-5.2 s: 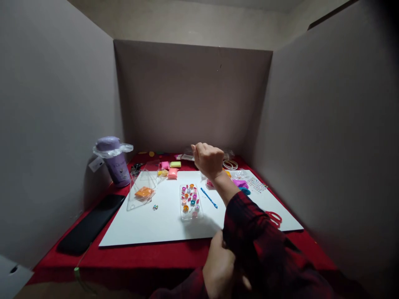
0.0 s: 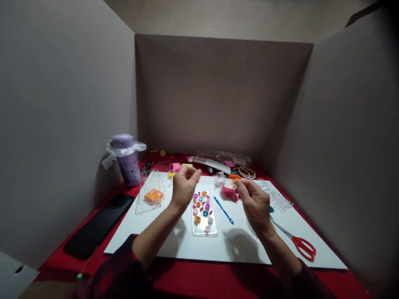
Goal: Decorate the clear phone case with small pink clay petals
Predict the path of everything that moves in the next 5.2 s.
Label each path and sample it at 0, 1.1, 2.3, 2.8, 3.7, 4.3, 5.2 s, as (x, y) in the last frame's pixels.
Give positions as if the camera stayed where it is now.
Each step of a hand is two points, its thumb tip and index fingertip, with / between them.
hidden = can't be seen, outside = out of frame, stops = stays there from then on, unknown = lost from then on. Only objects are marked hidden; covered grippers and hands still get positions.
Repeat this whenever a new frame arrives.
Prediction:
left hand: (201, 169)/(197, 175) (202, 185)/(201, 196) (198, 222)/(201, 229) (197, 233)/(193, 241) (197, 232)/(196, 237) stops
right hand: (238, 186)/(234, 191) (241, 186)/(239, 188) (216, 217)/(207, 221) (216, 214)/(208, 223) (214, 213)/(207, 225) (213, 216)/(207, 225) (211, 220)/(206, 227)

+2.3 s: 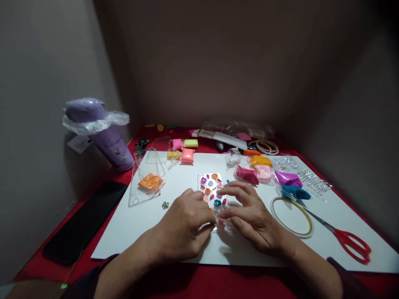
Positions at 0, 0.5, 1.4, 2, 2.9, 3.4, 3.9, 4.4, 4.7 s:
left hand: (208, 223)/(212, 233) (206, 232)/(201, 243) (205, 230)/(204, 236) (203, 231)/(205, 236) (204, 231)/(208, 234) (202, 230)/(206, 236) (202, 231)/(205, 236) (202, 232)/(204, 237) (202, 231)/(207, 234)
right hand: (233, 216)/(220, 220) (234, 213)/(220, 220) (231, 214)/(219, 221) (229, 215)/(218, 222) (225, 217)/(217, 223) (226, 216)/(216, 222) stops

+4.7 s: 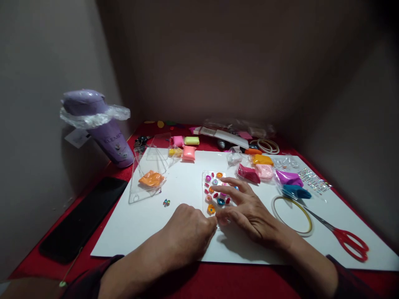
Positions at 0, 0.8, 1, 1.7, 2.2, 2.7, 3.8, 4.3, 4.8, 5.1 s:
left hand: (205, 229)/(209, 232) (204, 229)/(205, 234) (204, 229)/(206, 235) (204, 228)/(205, 234) (205, 228)/(207, 233) (206, 227)/(205, 234) (206, 228)/(206, 234) (201, 229)/(211, 232) (205, 230)/(221, 228) (210, 229)/(222, 222)
right hand: (230, 212)/(220, 220) (230, 211)/(220, 220) (230, 211)/(220, 220) (231, 211)/(222, 222) (229, 209)/(220, 221) (231, 208)/(223, 222) (233, 208)/(222, 220) (244, 184)/(245, 194) (245, 209)/(239, 214) (244, 212)/(237, 214)

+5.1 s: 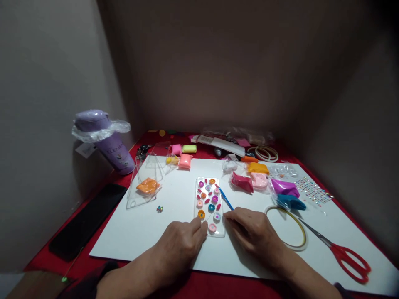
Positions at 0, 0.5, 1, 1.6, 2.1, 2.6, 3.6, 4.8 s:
left hand: (198, 237)/(210, 231) (196, 237)/(206, 236) (193, 238)/(206, 236) (196, 238)/(207, 237) (195, 240)/(207, 234) (194, 240)/(206, 239) (194, 241)/(204, 238) (189, 241)/(201, 237)
right hand: (233, 221)/(226, 223) (230, 221)/(222, 222) (229, 220)/(222, 223) (228, 221)/(225, 227) (228, 222)/(223, 225) (229, 222)/(223, 225) (229, 221)/(222, 223) (210, 216)/(211, 222)

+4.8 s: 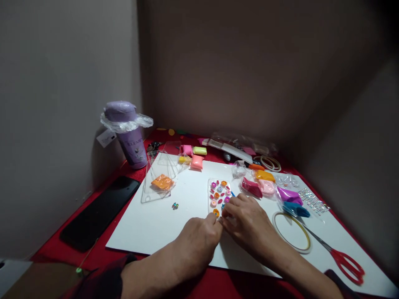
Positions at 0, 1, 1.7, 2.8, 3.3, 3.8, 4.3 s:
right hand: (226, 215)/(228, 221) (224, 214)/(227, 221) (225, 214)/(228, 221) (224, 213)/(227, 220) (265, 195)/(265, 198) (302, 185)/(294, 180) (244, 203)/(238, 207)

